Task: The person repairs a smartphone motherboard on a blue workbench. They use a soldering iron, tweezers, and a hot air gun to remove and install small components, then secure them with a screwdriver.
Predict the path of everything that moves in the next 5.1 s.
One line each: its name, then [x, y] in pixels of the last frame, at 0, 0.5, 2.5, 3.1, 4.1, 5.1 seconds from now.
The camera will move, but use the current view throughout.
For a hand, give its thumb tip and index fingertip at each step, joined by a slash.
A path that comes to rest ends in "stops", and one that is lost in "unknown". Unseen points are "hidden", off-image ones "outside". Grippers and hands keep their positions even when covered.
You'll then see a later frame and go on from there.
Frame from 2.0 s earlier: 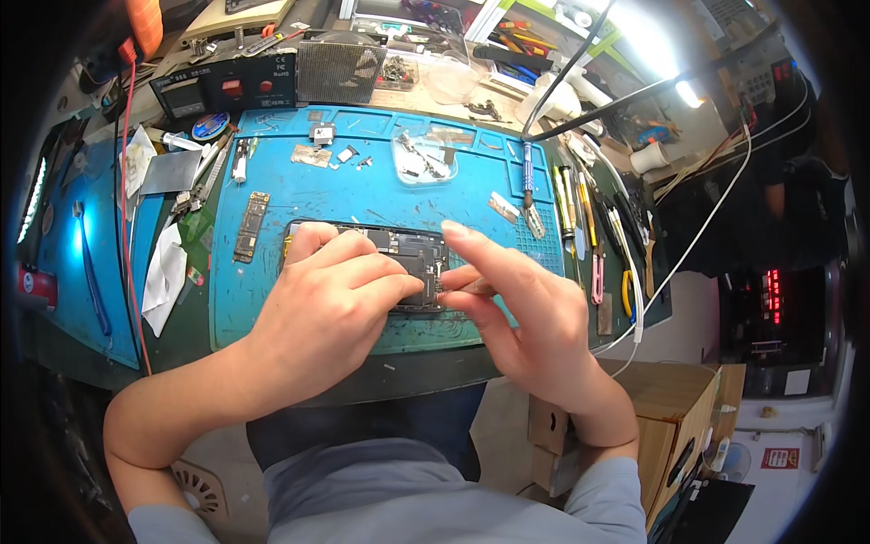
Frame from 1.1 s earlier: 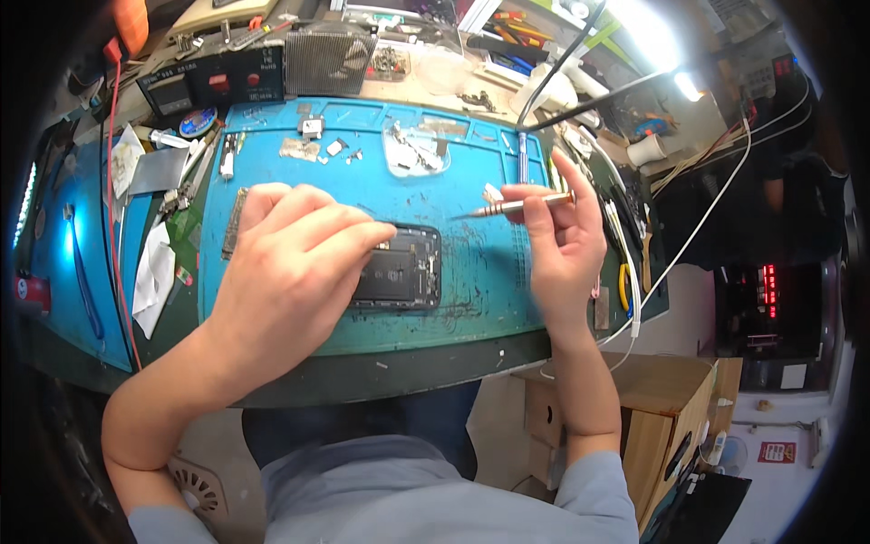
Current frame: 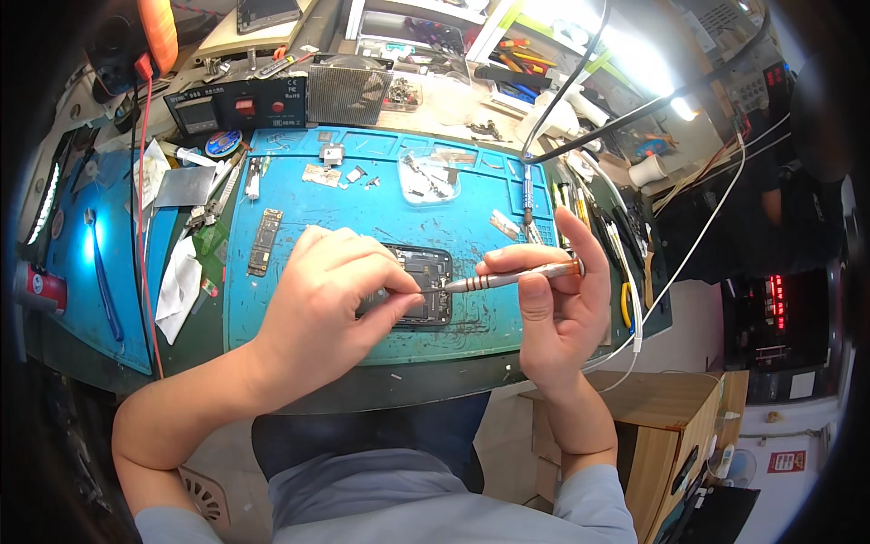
silver precision screwdriver: [503, 279] [514, 277] [471, 309] [473, 305] [485, 292] [507, 269]
metal tweezers with yellow band: [576, 240] [576, 240] [576, 240] [576, 240] [576, 240] [591, 264]
left hand: [403, 303]/[401, 292] [410, 296]/[403, 285] [397, 330]/[435, 311] [332, 218]/[357, 180] [381, 330]/[403, 257] [346, 344]/[385, 263]
right hand: [528, 283]/[560, 201] [534, 284]/[565, 221] [449, 318]/[456, 247] [466, 313]/[456, 242] [482, 296]/[497, 209] [570, 298]/[579, 293]

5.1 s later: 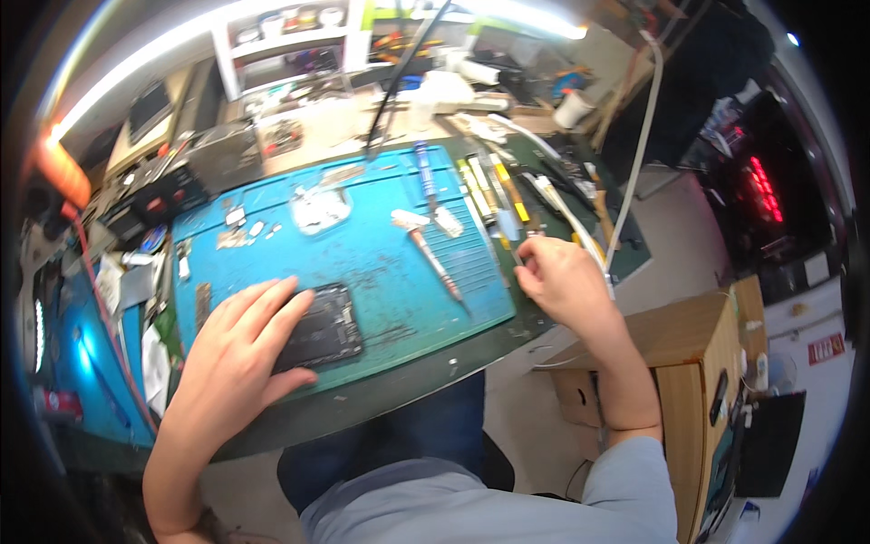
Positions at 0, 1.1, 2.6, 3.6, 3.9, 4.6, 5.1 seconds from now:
metal tweezers with yellow band: [527, 226] [417, 288] [414, 309] stops
left hand: [297, 380]/[300, 300] [316, 387]/[335, 329] stops
right hand: [518, 268]/[525, 259] [390, 319]/[372, 300] [384, 339]/[368, 323] stops

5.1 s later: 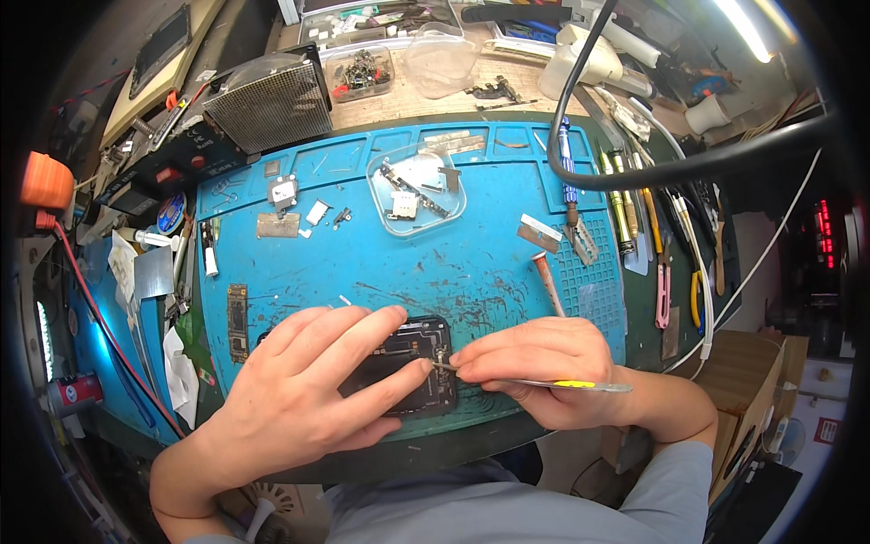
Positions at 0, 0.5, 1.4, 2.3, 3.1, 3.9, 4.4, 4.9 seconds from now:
metal tweezers with yellow band: [537, 382] [538, 380] [540, 377] [627, 344] [618, 301] [596, 363] hidden hidden
left hand: [378, 422]/[420, 365] [386, 423]/[423, 367] [384, 418]/[426, 367] [382, 387]/[427, 332] [392, 383]/[419, 322] [264, 334]/[278, 307] [220, 246]/[214, 227] [215, 255]/[209, 226]
right hand: [483, 384]/[468, 370] [484, 380]/[468, 370] [486, 378]/[472, 365] [612, 313]/[619, 298] [632, 292]/[627, 257] [598, 256]/[599, 232] [594, 274]/[592, 240] [357, 196]/[366, 182]

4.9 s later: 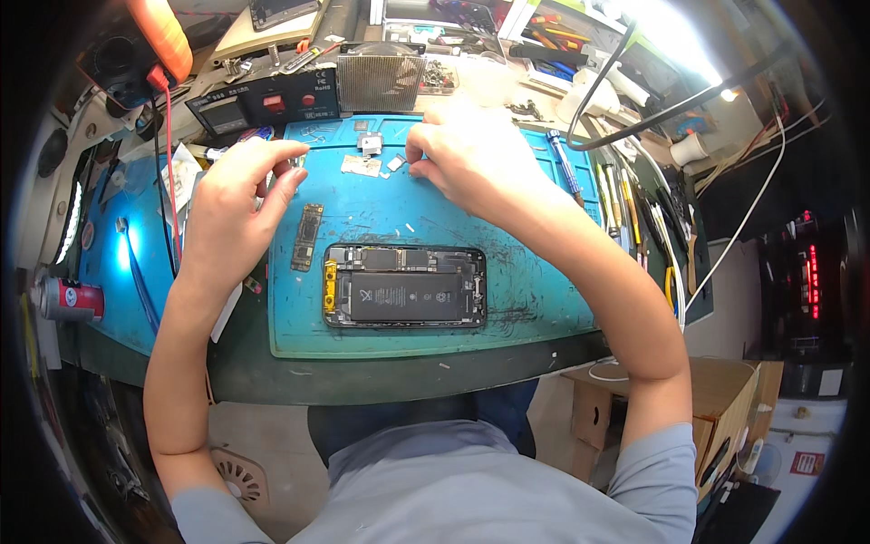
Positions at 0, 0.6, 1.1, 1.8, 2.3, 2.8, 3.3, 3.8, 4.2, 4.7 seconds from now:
small black phone component: [412, 170] [526, 260] [486, 296] [479, 265] [479, 269] [481, 312] [492, 320] [482, 322] [478, 322] [494, 302]
left hand: [298, 178]/[299, 154] [317, 199]/[330, 166] [452, 319]/[478, 271] [464, 272]/[472, 240] [465, 261]/[461, 259] [473, 300]/[470, 304] [455, 302]/[465, 286] [455, 323]/[470, 311] [457, 317]/[466, 301] [484, 294]/[478, 278]
right hand: [419, 164]/[428, 156] [539, 270]/[530, 256] [496, 305]/[494, 291] [490, 269]/[486, 255] [493, 293]/[497, 273] [487, 329]/[497, 312] [491, 328]/[504, 325] [484, 334]/[496, 327] [480, 333]/[492, 324] [496, 313]/[507, 302]

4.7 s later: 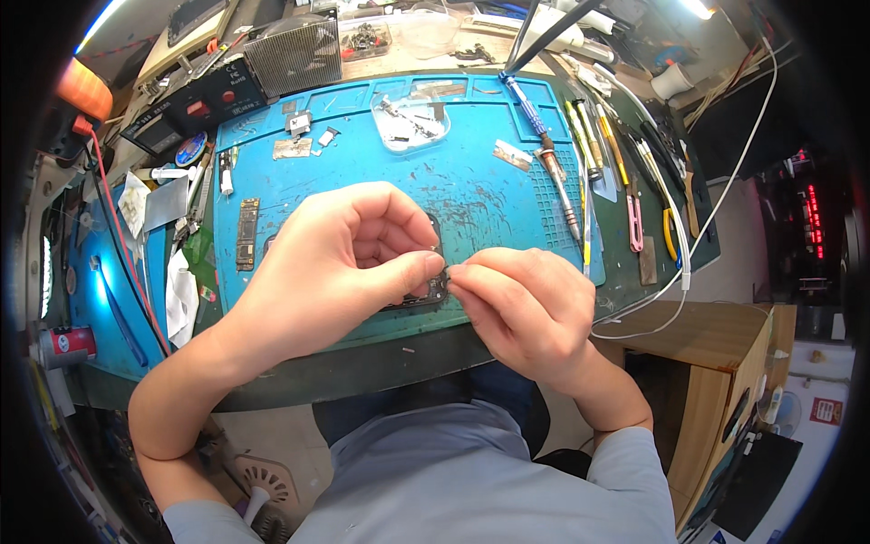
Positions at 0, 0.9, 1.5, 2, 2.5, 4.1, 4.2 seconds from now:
small black phone component: [447, 272] [444, 295] [441, 320] [436, 309] [452, 295] [442, 293] [442, 293]
left hand: [434, 264]/[427, 247] [387, 328]/[409, 276] [412, 331]/[434, 290] [416, 320]/[417, 307] [391, 314]/[408, 279] [385, 332]/[418, 284] [385, 332]/[418, 284]
right hand: [458, 283]/[463, 269] [451, 302]/[464, 303] [448, 320]/[453, 310] [439, 324]/[444, 306] [467, 322]/[460, 297] [476, 331]/[451, 294] [476, 332]/[451, 294]

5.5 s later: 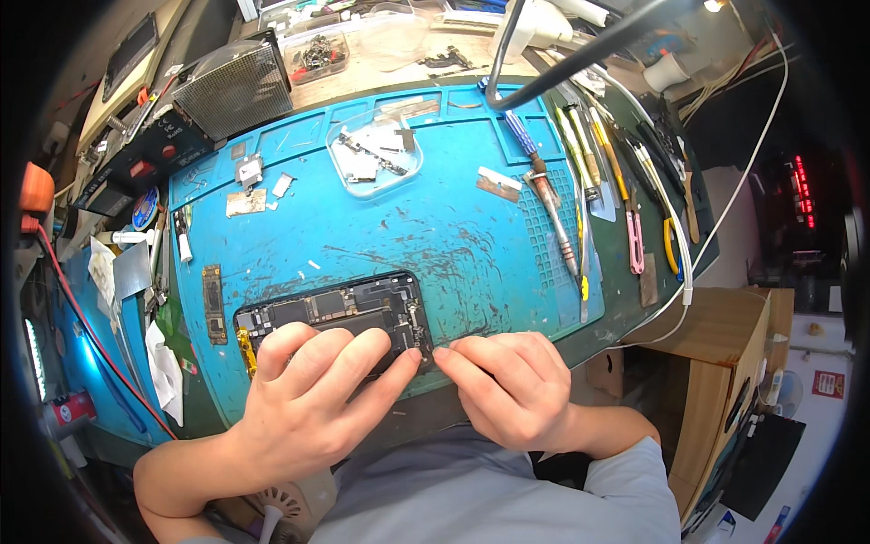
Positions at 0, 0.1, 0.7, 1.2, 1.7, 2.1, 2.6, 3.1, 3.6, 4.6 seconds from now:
small black phone component: [427, 356] [427, 356] [417, 351] [421, 355] [415, 353] [419, 351] [425, 351] [427, 346] [424, 344] [429, 334]
left hand: [369, 395]/[401, 357] [367, 395]/[399, 357] [362, 392]/[401, 359] [360, 398]/[402, 360] [370, 392]/[397, 361] [375, 392]/[396, 361] [379, 400]/[407, 363] [387, 391]/[402, 362] [377, 391]/[402, 359] [371, 373]/[389, 345]
right hand: [465, 384]/[450, 348] [464, 383]/[450, 346] [458, 376]/[442, 348] [468, 377]/[452, 343] [461, 376]/[443, 350] [457, 369]/[440, 346] [467, 368]/[444, 346] [473, 366]/[446, 339] [445, 348]/[442, 331] [446, 334]/[444, 315]

